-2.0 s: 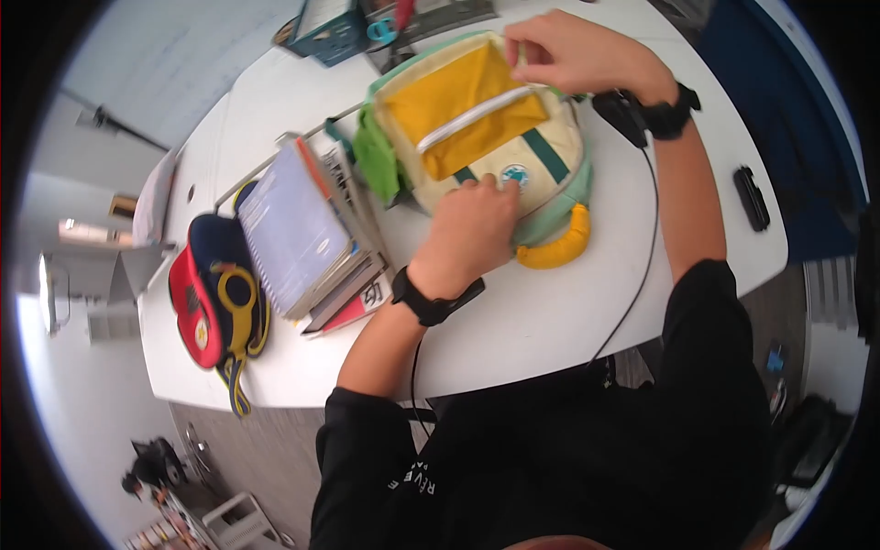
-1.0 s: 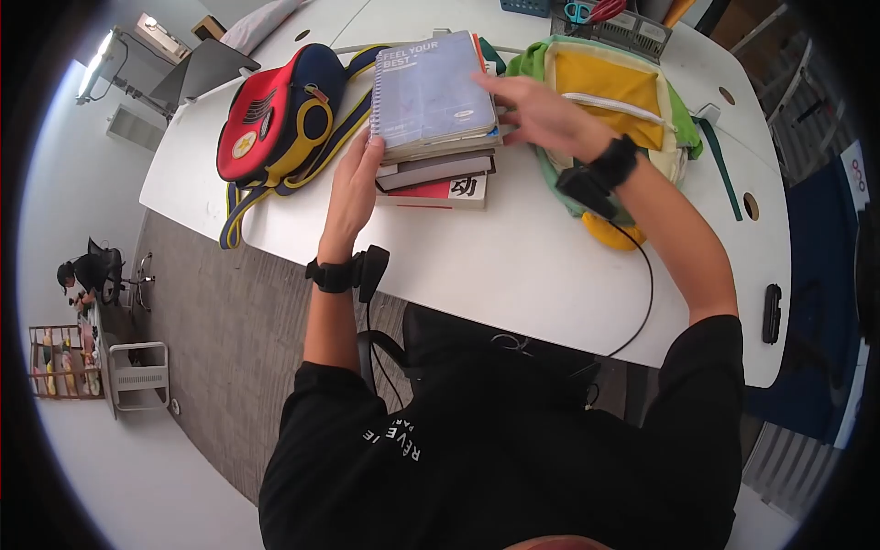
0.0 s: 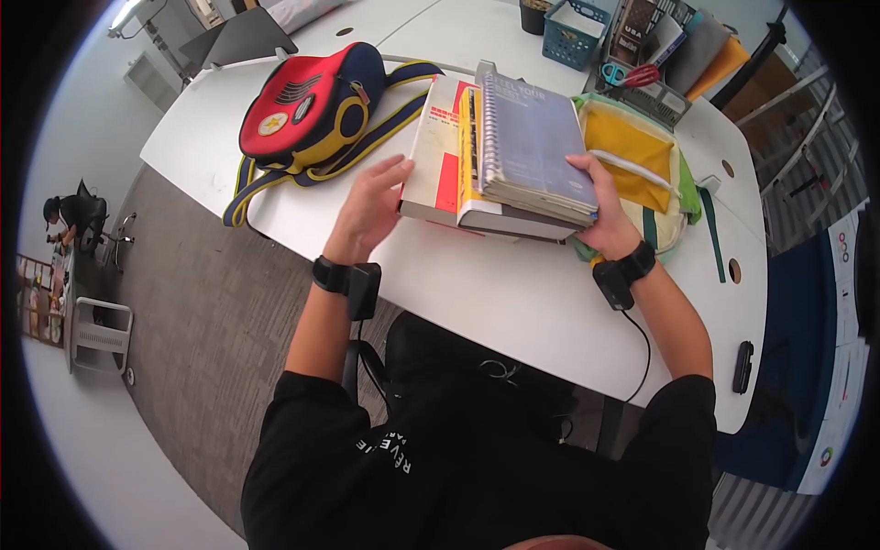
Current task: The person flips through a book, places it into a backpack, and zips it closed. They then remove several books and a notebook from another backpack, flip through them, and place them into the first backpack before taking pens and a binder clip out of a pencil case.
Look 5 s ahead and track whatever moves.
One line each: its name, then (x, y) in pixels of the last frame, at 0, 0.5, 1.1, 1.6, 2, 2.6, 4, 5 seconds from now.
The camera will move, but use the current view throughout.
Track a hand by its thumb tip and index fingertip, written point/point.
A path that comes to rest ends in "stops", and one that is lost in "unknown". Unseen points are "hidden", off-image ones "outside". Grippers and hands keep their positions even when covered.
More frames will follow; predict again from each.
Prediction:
green, cream and yellow backpack: (631, 176) (631, 176) (631, 176) (631, 176) (632, 191) (622, 215) (660, 218) (642, 230)
red, white and black book: (436, 151) (333, 87) (523, 80) (697, 138) (758, 225) (707, 311) (635, 200) (629, 221)
thick gray and yellow book: (506, 219) (497, 222) (516, 252) stops
stack of notebooks with lavender spiral cover: (533, 144) (510, 140) (496, 163) stops
left hand: (409, 164)/(416, 156) (336, 157)/(311, 126) (466, 143)/(465, 110) (643, 215)/(650, 210) (601, 231)/(607, 224) (638, 160)/(637, 153) (676, 180)/(679, 180) (661, 165)/(659, 157)
right hand: (572, 156)/(543, 162) (549, 152)/(521, 155) (568, 176)/(576, 137) (704, 216)/(727, 184) (758, 294)/(780, 282) (719, 400)/(750, 381) (634, 244)/(647, 202) (656, 285)/(667, 281)

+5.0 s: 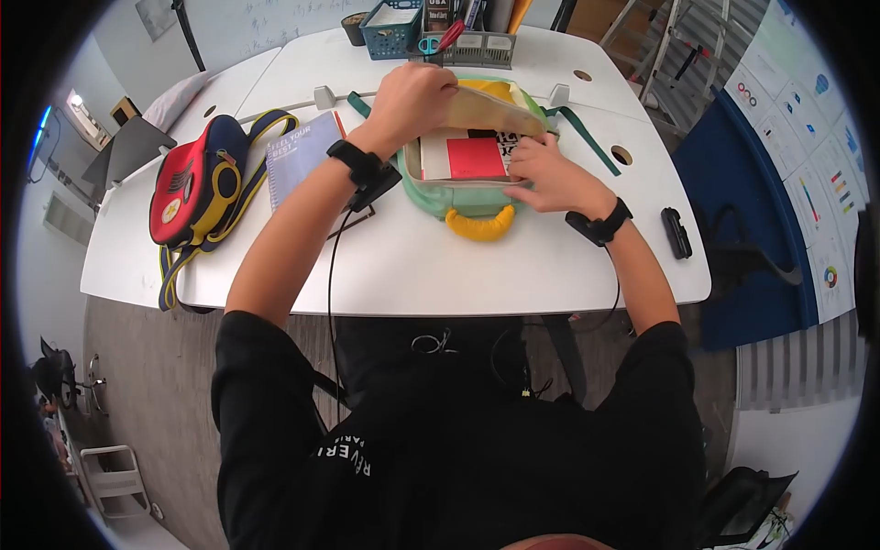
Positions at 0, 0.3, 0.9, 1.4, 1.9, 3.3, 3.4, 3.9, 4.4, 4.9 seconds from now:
green, cream and yellow backpack: (474, 154) (478, 152) (465, 153) (465, 151) (469, 155) (473, 153) (473, 152) (475, 152) (483, 100) (486, 159)
thick gray and yellow book: (355, 217) (355, 217) (355, 217) (355, 217) (338, 226) (329, 195) (327, 189) (317, 153) (554, 180) (507, 128)
stack of notebooks with lavender spiral cover: (300, 155) (300, 155) (300, 155) (315, 166) (318, 167) (375, 149) (380, 150) (410, 159) stops
left hand: (450, 91)/(449, 86) (464, 93)/(463, 87) (430, 116)/(427, 110) (300, 193)/(282, 197) (291, 185)/(290, 189) (286, 187)/(295, 186) (277, 184)/(287, 182) (238, 197)/(227, 174) (417, 165)/(435, 165) (450, 100)/(447, 97)
right hand: (511, 192)/(521, 184) (467, 194)/(475, 188) (490, 98)/(498, 90) (491, 73)/(505, 70) (487, 87)/(499, 82) (486, 92)/(499, 88) (487, 91)/(503, 87) (493, 83)/(498, 80) (504, 69)/(511, 63) (502, 83)/(508, 77)

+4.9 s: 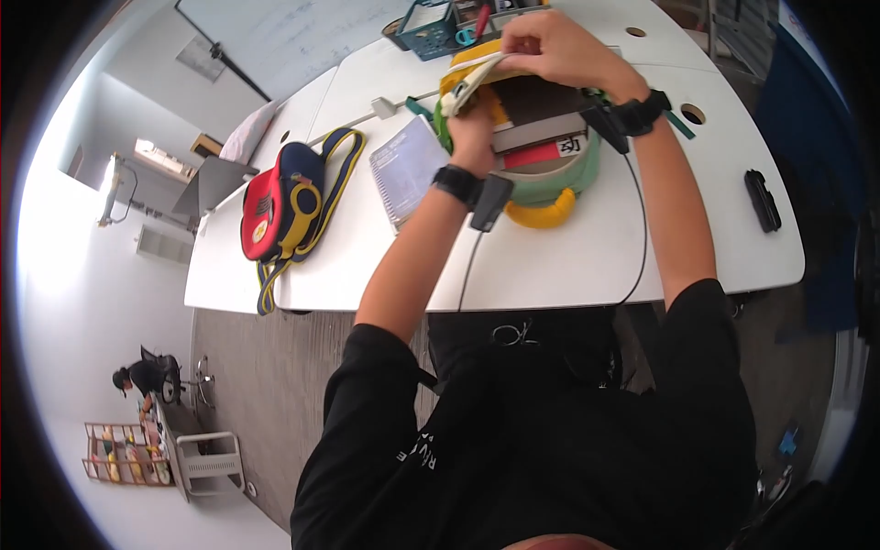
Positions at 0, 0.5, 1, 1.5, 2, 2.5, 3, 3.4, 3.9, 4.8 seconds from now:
green, cream and yellow backpack: (525, 144) (520, 144) (529, 135) (533, 136) (503, 98) (536, 146) (535, 135) (527, 122) (527, 119) (521, 115)
thick gray and yellow book: (529, 110) (545, 138) stops
stack of notebooks with lavender spiral cover: (408, 168) (408, 168) (425, 168) (427, 174) (536, 175) (526, 111) (534, 96) (541, 102) (532, 106) (518, 112)
left hand: (486, 90)/(485, 87) (389, 191)/(384, 173) (402, 185)/(406, 185) (353, 205)/(364, 199) (439, 196)/(463, 195) (478, 111)/(484, 105) (521, 115)/(495, 86) (526, 122)/(497, 84) (467, 116)/(458, 104) (470, 118)/(471, 102)
right hand: (508, 64)/(514, 55) (513, 62)/(525, 59) (516, 62)/(525, 57) (513, 56)/(524, 51) (517, 49)/(526, 45) (514, 58)/(524, 50) (520, 53)/(530, 46) (528, 81)/(535, 71) (547, 35)/(547, 44) (588, 117)/(588, 118)

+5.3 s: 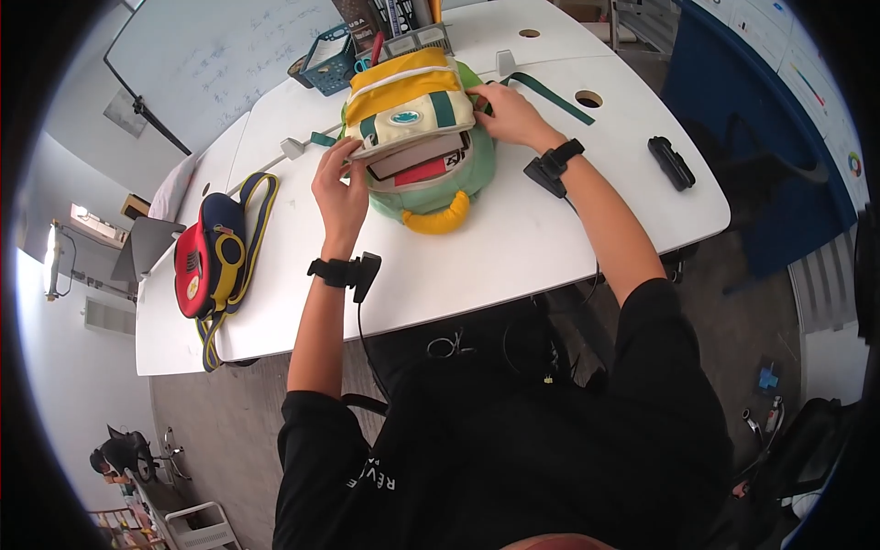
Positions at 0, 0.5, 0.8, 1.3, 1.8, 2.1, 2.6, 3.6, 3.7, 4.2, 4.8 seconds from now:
green, cream and yellow backpack: (415, 135) (418, 134) (417, 133) (422, 131) (413, 137) (412, 134) (412, 135) (413, 131) (411, 132) (414, 121) (464, 145)
left hand: (359, 157)/(360, 139) (352, 156)/(348, 142) (346, 144)/(343, 135) (370, 165)/(365, 138) (478, 154)/(473, 147) (472, 146)/(468, 144) (425, 161)/(421, 167) (349, 162)/(350, 166) (346, 161)/(347, 165) (348, 130)/(344, 132) (405, 134)/(410, 131)
right hand: (478, 111)/(471, 95) (480, 107)/(488, 106) (479, 107)/(479, 106) (495, 143)/(497, 144) (486, 149)/(493, 143) (488, 140)/(473, 128) (480, 140)/(483, 131) (394, 169)/(398, 142) (382, 172)/(383, 157) (376, 175)/(379, 164) (453, 207)/(454, 194)

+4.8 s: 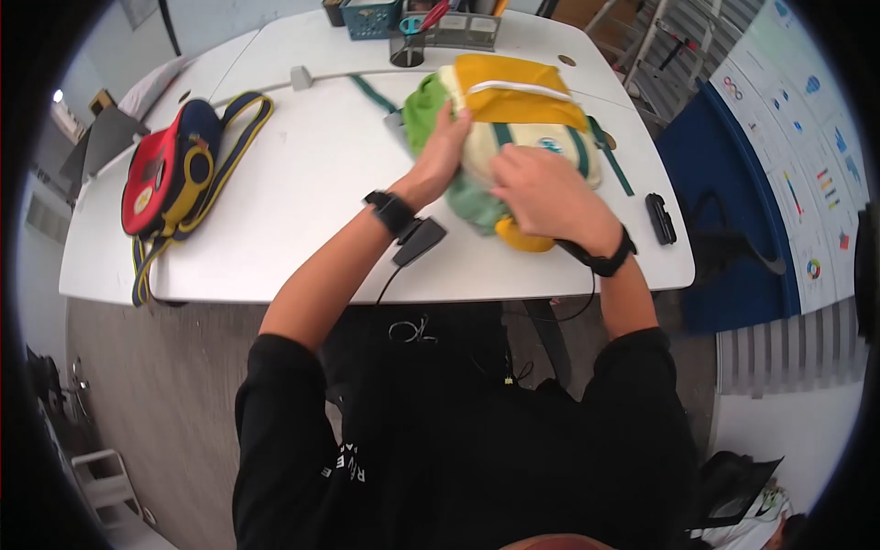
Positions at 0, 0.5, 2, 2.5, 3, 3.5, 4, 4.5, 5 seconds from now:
green, cream and yellow backpack: (509, 140) (546, 128) (564, 129) stops
red and navy backpack: (171, 170) (171, 170) (344, 138) (329, 134) (334, 133) (328, 138) (320, 132) (324, 132) (268, 130)
translucent teal pencil case: hidden hidden hidden hidden hidden hidden (345, 126) (306, 127) (271, 129)
left hand: (463, 107)/(454, 105) (522, 103)/(498, 96) (390, 160)/(382, 147) (404, 157)/(399, 138) (408, 170)/(413, 161) (253, 203)/(256, 200) (245, 109)/(241, 110) (326, 195)/(334, 194) (297, 147)/(281, 120)
right hand: (500, 196)/(509, 184) (572, 163)/(579, 157) (424, 97)/(435, 98) (415, 154)/(428, 153) (424, 134)/(392, 133) (403, 97)/(388, 91) (389, 72)/(381, 64) (368, 114)/(366, 82) (304, 124)/(297, 85)

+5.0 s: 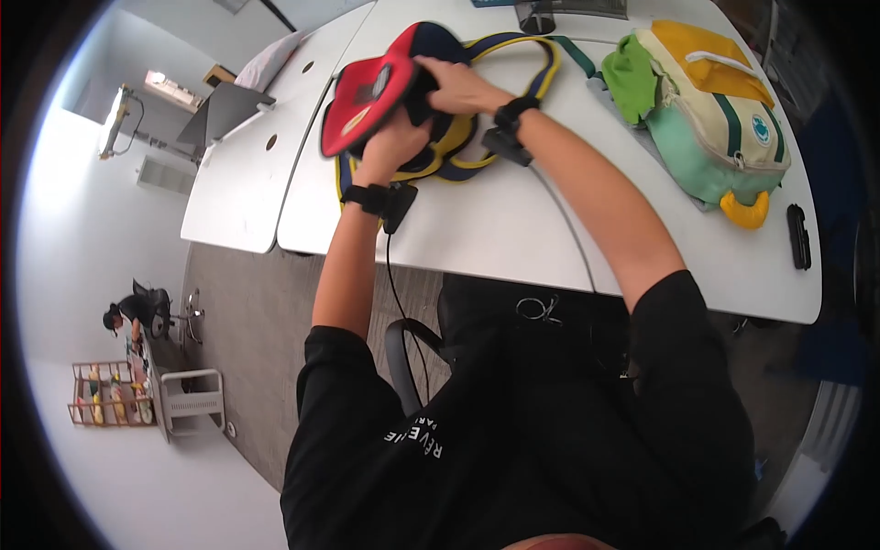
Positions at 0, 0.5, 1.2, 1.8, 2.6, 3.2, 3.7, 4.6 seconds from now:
red and navy backpack: (396, 99) (371, 108) (358, 121) (358, 121) (352, 114) (355, 112) (366, 110) (376, 63)
translucent teal pencil case: (395, 101) (361, 105) (522, 152) (580, 167) (580, 146) stops
stack of white books and papers: (452, 140) (452, 140) hidden hidden hidden hidden (364, 98) (332, 182)
left hand: (427, 117)/(407, 90) (362, 120)/(352, 117) (506, 197)/(503, 155) (528, 222)/(527, 174) (339, 126)/(336, 112) (334, 110)/(334, 100) (321, 93)/(332, 93) (243, 238)/(267, 212)
right hand: (432, 94)/(419, 55) (483, 117)/(483, 97) (582, 151)/(565, 94) (602, 145)/(569, 118) (390, 128)/(373, 109) (408, 127)/(398, 114) (425, 156)/(410, 140) (358, 146)/(346, 132)

